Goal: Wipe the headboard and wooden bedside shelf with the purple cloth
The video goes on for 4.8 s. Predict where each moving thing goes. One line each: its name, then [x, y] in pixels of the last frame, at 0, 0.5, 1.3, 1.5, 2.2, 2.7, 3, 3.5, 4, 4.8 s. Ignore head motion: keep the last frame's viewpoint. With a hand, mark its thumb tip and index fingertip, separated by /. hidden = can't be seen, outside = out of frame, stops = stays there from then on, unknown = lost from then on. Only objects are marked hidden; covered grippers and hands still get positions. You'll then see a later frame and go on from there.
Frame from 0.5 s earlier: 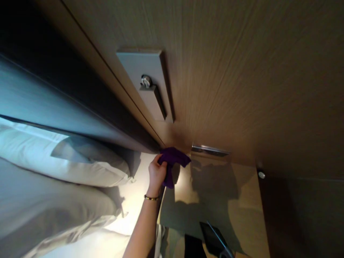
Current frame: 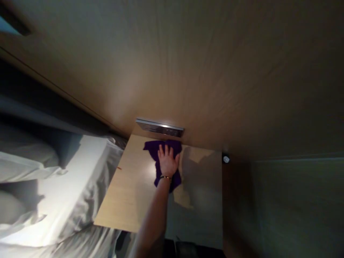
purple cloth: [164, 159] [193, 212] [148, 233] [142, 230] [164, 213] [165, 220] [164, 219] [163, 210] [162, 218] [149, 213]
left hand: [179, 154]/[173, 148] [198, 223]/[201, 210] [151, 247]/[158, 230] [142, 240]/[149, 222] [180, 199]/[180, 188] [180, 201]/[181, 191] [180, 198]/[180, 189] [177, 196]/[177, 187] [177, 195]/[177, 187] [143, 208]/[145, 193]

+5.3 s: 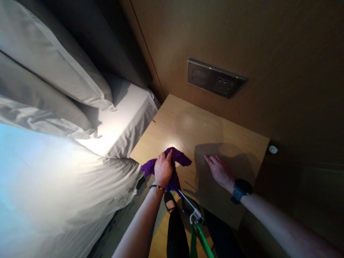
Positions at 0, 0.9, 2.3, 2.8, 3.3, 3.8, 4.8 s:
purple cloth: [170, 166] [169, 166] [169, 166] [169, 166] [168, 166] [168, 166] [230, 182]
left hand: [168, 161]/[170, 150] [168, 161]/[171, 150] [170, 161]/[171, 150] [170, 161]/[172, 150] [171, 161]/[172, 150] [171, 160]/[172, 150] [255, 192]/[257, 178]
right hand: [212, 163]/[205, 156] [212, 165]/[206, 158] [217, 161]/[208, 157] [219, 162]/[208, 158] [218, 161]/[207, 157] [217, 161]/[207, 156] [279, 179]/[278, 166]

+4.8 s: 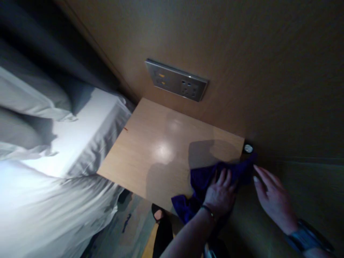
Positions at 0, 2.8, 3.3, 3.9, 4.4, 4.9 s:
purple cloth: [211, 188] hidden hidden [199, 133] [240, 137] [246, 137]
small black flashlight: [248, 148] [248, 148] [248, 148] [248, 148] [263, 169] [275, 172]
right hand: [253, 181]/[252, 167] [166, 147]/[162, 137] [196, 156]/[192, 145] unknown

